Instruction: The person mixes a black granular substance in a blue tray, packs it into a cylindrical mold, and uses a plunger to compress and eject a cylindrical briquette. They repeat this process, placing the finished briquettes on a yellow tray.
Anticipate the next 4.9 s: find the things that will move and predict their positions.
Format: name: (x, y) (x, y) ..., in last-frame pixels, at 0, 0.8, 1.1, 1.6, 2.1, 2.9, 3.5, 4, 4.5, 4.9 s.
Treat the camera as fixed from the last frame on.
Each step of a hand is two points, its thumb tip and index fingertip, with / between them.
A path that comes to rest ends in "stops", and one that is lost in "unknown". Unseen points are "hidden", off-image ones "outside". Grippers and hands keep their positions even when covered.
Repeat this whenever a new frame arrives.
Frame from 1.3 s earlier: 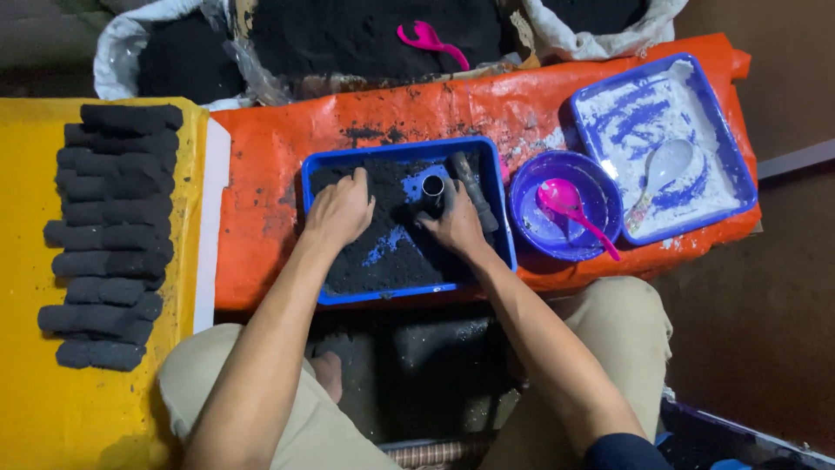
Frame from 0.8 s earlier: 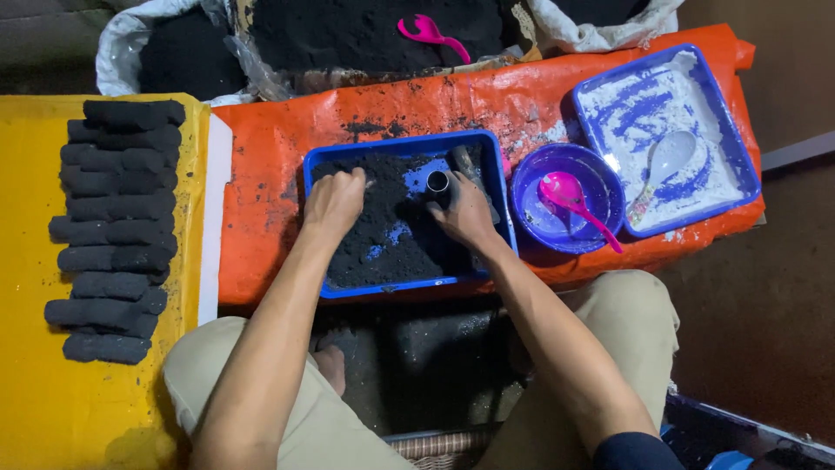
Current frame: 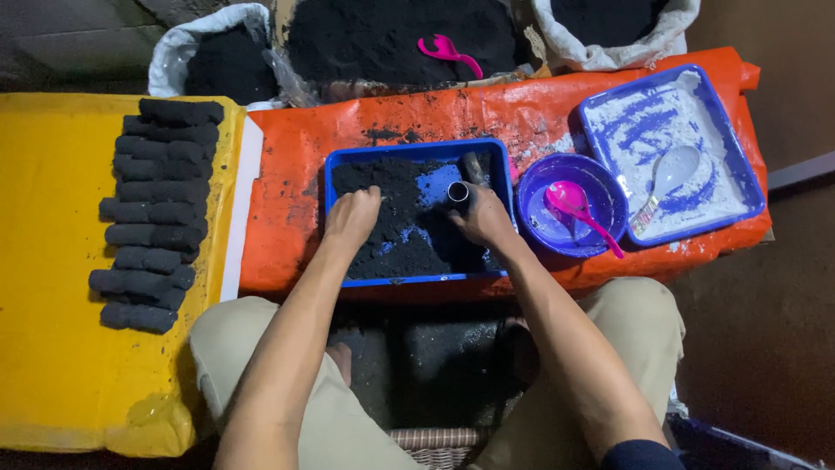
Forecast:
left hand: (368, 205)/(370, 198) (423, 229)/(365, 196) (419, 201)/(365, 161) (405, 195)/(396, 162) (378, 203)/(371, 177) (382, 195)/(372, 169) (396, 184)/(383, 186) (374, 198)/(374, 173) (393, 212)/(377, 171) (417, 195)/(407, 157)

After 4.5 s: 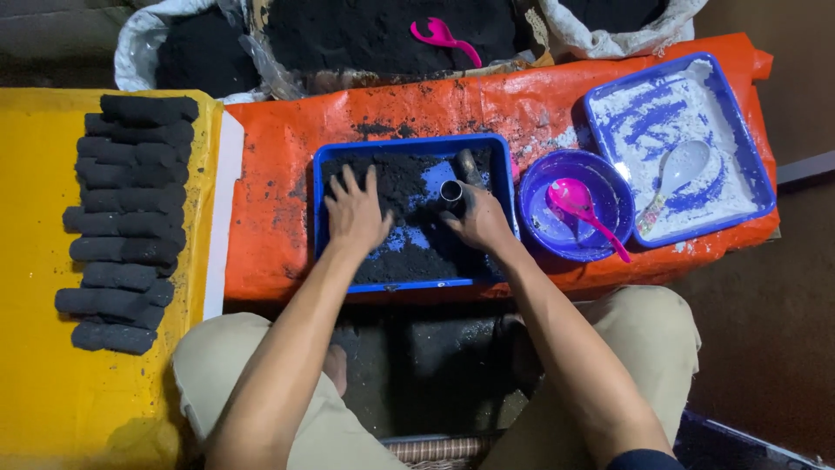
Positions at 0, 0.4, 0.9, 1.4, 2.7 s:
left hand: (388, 216)/(370, 172) (413, 197)/(402, 157) (402, 207)/(371, 182) (388, 214)/(363, 178) (380, 185)/(368, 159)

